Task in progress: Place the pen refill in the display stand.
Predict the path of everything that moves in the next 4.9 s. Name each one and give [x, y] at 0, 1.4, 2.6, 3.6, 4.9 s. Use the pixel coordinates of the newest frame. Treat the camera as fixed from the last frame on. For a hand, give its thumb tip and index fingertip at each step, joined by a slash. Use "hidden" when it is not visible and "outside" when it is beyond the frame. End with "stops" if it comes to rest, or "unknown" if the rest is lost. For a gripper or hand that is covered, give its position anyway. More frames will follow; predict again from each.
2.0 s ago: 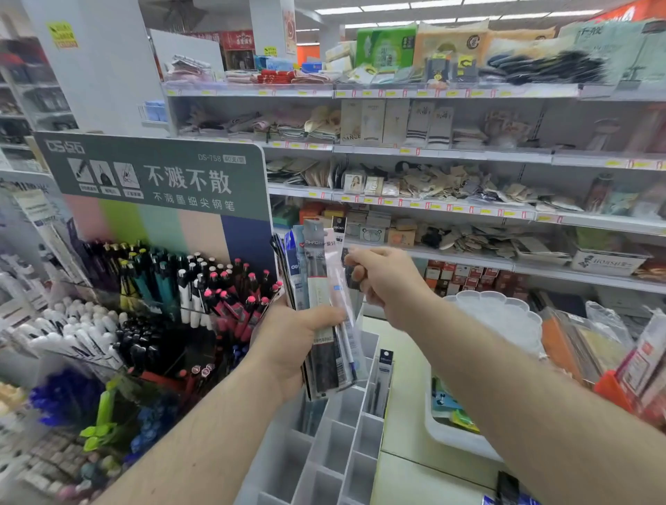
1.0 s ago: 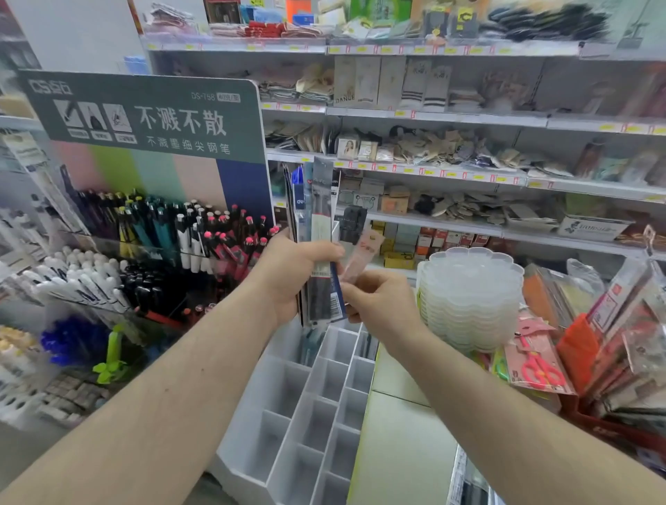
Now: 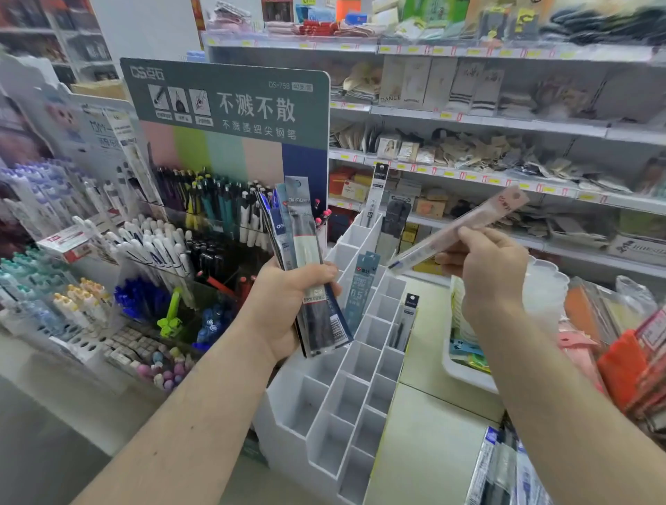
bundle of assorted pen refill packs: [305, 273] [318, 281] [309, 282] [316, 283] [323, 283]
pink pen refill pack: [458, 231] [355, 272] [355, 272] [355, 272] hidden
grey and black refill pack: [309, 266] [402, 241] [413, 238] [417, 212] [391, 228]
light blue 0.5 refill pack: hidden [326, 268] [388, 263] [357, 276] [357, 276]
dark navy refill pack: hidden hidden [326, 279] [337, 280] [344, 283]
white refill pack with navy top: hidden hidden [307, 286] [320, 287] [327, 288]
left hand: [335, 272]/[336, 263] [352, 293]/[352, 272] [316, 282]/[328, 264] [328, 285]/[336, 262] [334, 289]/[338, 264]
right hand: [459, 234]/[448, 237] [389, 244]/[387, 238] [389, 253]/[400, 275] [417, 213]/[411, 215] [347, 293]/[353, 308]

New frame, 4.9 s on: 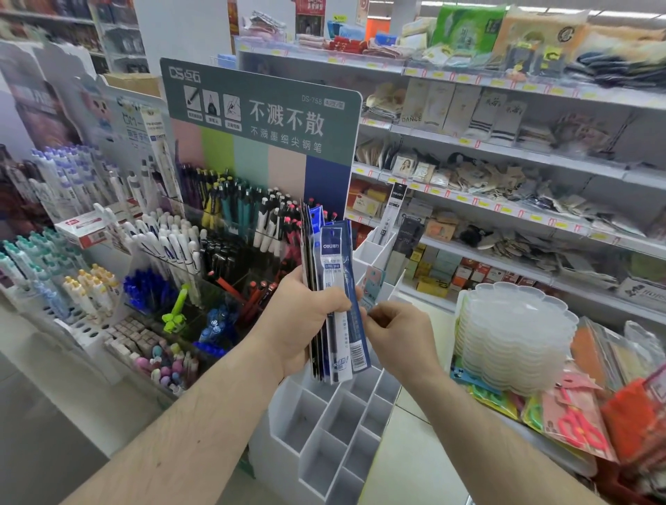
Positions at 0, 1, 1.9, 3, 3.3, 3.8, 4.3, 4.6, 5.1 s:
bundle of assorted pen refill packs: [333, 297] [333, 298] [335, 299] [350, 299] [354, 301] [353, 288] stops
dark navy refill pack: [354, 299] [355, 300] [377, 303] [478, 278] [467, 312] [429, 313] [409, 331] stops
white refill pack with navy top: [336, 302] [415, 290] [416, 281] [537, 263] [510, 305] [462, 300] [442, 318] [441, 320] [418, 329]
left hand: [344, 304]/[350, 280] [354, 304]/[359, 281] [364, 309]/[365, 273] [376, 312]/[368, 291] [380, 312]/[372, 288] [379, 294]/[373, 275] [379, 294]/[372, 276] stops
right hand: [354, 308]/[359, 324] [400, 294]/[395, 288] [382, 290]/[381, 289] [490, 261]/[494, 273] [478, 305]/[474, 313] [444, 298]/[442, 309] [429, 314]/[429, 328] [440, 325]/[439, 325] [419, 329]/[422, 328]

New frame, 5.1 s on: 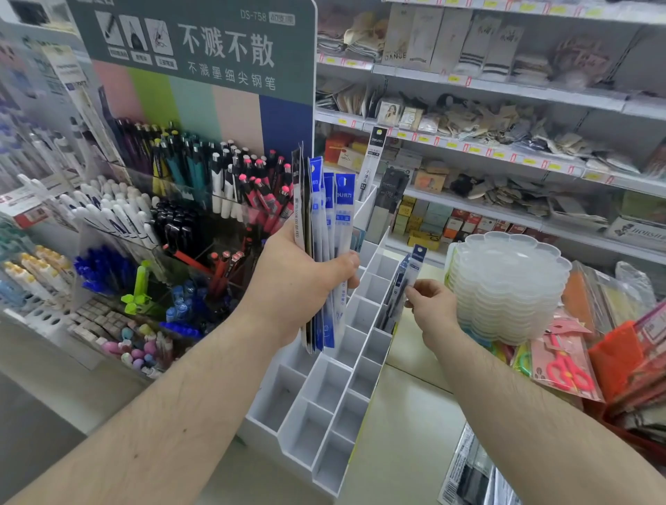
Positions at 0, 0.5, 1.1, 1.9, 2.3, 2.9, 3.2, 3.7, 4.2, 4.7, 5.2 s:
bundle of assorted pen refill packs: [322, 253] [320, 252] [409, 337] [401, 336] [401, 335] [404, 334] [407, 338] [348, 319] stops
bunch of blue-topped refill packs: hidden hidden [475, 373] [480, 370] [476, 374] [485, 376] [489, 379] [469, 382] [445, 373] [433, 327] [394, 331]
left hand: [352, 255]/[341, 236] [352, 254]/[343, 234] [440, 350]/[449, 322] [415, 343]/[420, 329] [425, 339]/[425, 324] [432, 342]/[427, 321] [436, 345]/[431, 326] [372, 325]/[367, 302] stops
right hand: [407, 288]/[410, 287] [423, 274]/[425, 269] [422, 304]/[413, 301] [458, 312]/[442, 314] [441, 317]/[435, 314] [442, 313]/[442, 310] [443, 312]/[443, 307] [439, 338]/[432, 342] [423, 342]/[426, 345] [427, 308]/[425, 316] [383, 325]/[398, 319]

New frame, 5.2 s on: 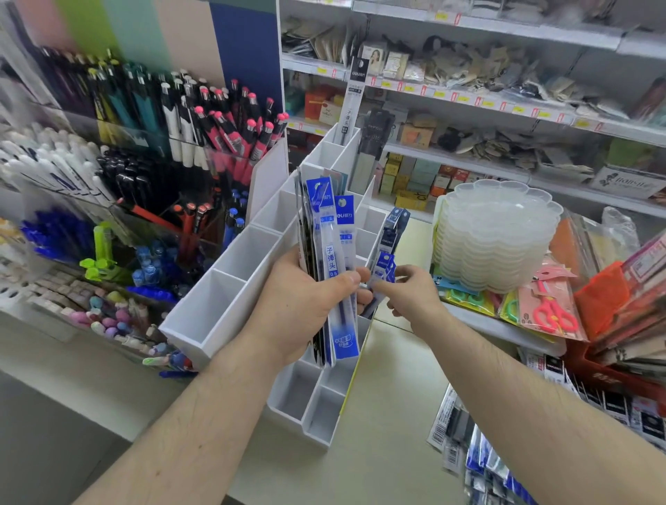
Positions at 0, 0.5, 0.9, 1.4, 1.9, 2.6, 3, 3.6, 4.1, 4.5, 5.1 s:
bundle of assorted pen refill packs: [329, 271] [328, 269] [333, 269] [329, 270] [331, 273] [324, 270] [337, 284] [336, 282] [326, 274] [325, 276] [333, 278]
pair of blue-topped refill packs: hidden hidden hidden [398, 259] [392, 277] [434, 262] [414, 249] [408, 235] [461, 257] [386, 278] hidden
left hand: [354, 272]/[349, 249] [355, 269]/[348, 247] [360, 276]/[357, 255] [355, 275]/[354, 258] [363, 275]/[356, 244] [347, 274]/[358, 268] [374, 297]/[361, 275] [377, 289]/[362, 272] [365, 277]/[359, 272] [361, 277]/[355, 274] [374, 285]/[360, 273]
right hand: [370, 280]/[385, 273] [371, 277]/[383, 262] [397, 284]/[407, 263] [388, 244]/[383, 248] [371, 239]/[363, 236] [449, 228]/[439, 232] [432, 204]/[405, 221] [401, 215]/[397, 223] [452, 247]/[452, 254] [375, 274]/[378, 277] [366, 236]/[367, 234]

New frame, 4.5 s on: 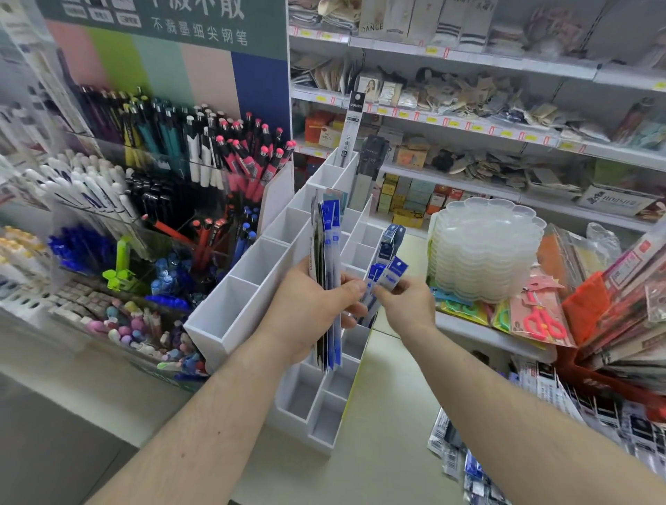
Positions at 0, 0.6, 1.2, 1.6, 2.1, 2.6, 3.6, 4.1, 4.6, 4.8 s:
bundle of assorted pen refill packs: [328, 283] [335, 285] [337, 297] [331, 296] [317, 293] [268, 231] [232, 237] stops
wide refill packs with blue ends: hidden [344, 285] [394, 286] [393, 292] [379, 288] [413, 229] [324, 148] [324, 145] [336, 135] [332, 148]
left hand: [360, 284]/[355, 281] [372, 291]/[360, 280] [364, 282]/[384, 286] [381, 304]/[350, 292] [368, 301]/[335, 294] [315, 228]/[291, 226] [273, 222]/[255, 230] stops
right hand: [373, 285]/[376, 287] [364, 247]/[365, 244] [396, 243]/[387, 256] [396, 242]/[381, 248] [380, 260]/[371, 261] [427, 211]/[424, 213] [326, 126]/[329, 129] [322, 127]/[324, 125] [330, 122]/[334, 116] [327, 147]/[327, 139]

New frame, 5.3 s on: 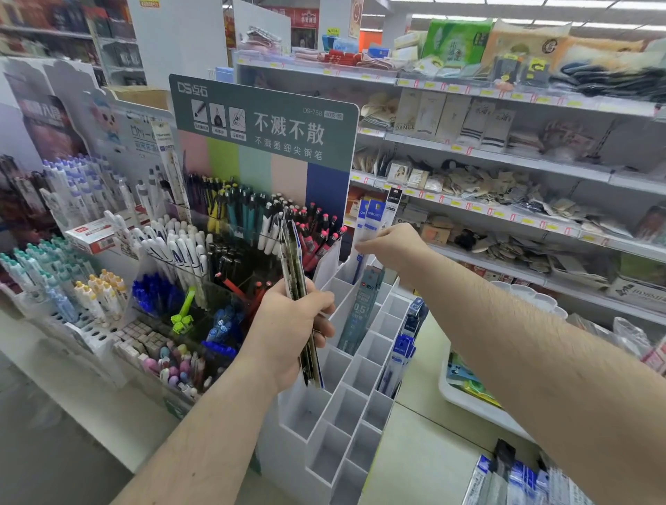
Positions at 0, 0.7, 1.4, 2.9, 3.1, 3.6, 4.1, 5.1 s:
bundle of assorted pen refill packs: [300, 299] [348, 297] [380, 330] [372, 328] [368, 333] [374, 334] [383, 352] [393, 376]
wide refill packs with blue ends: [364, 239] [453, 258] [410, 280] stops
slim refill pack with blue ends: hidden hidden hidden [461, 295] [441, 278] [412, 286] hidden hidden
black and gold refill packs: hidden hidden hidden [378, 323] [379, 324] [381, 326] [403, 337] [420, 374]
left hand: [328, 297]/[318, 298] [378, 302]/[365, 302] [409, 326]/[394, 326] [389, 321]/[389, 330] [385, 321]/[382, 320] [387, 322]/[401, 319] [402, 328]/[417, 337] [421, 356]/[426, 376]
right hand: [357, 243]/[366, 249] [449, 255]/[449, 267] [420, 287]/[420, 283] [472, 263]/[448, 269] [444, 257]/[436, 265] [404, 291]/[407, 291] [405, 306]/[411, 316] [415, 352]/[418, 355]

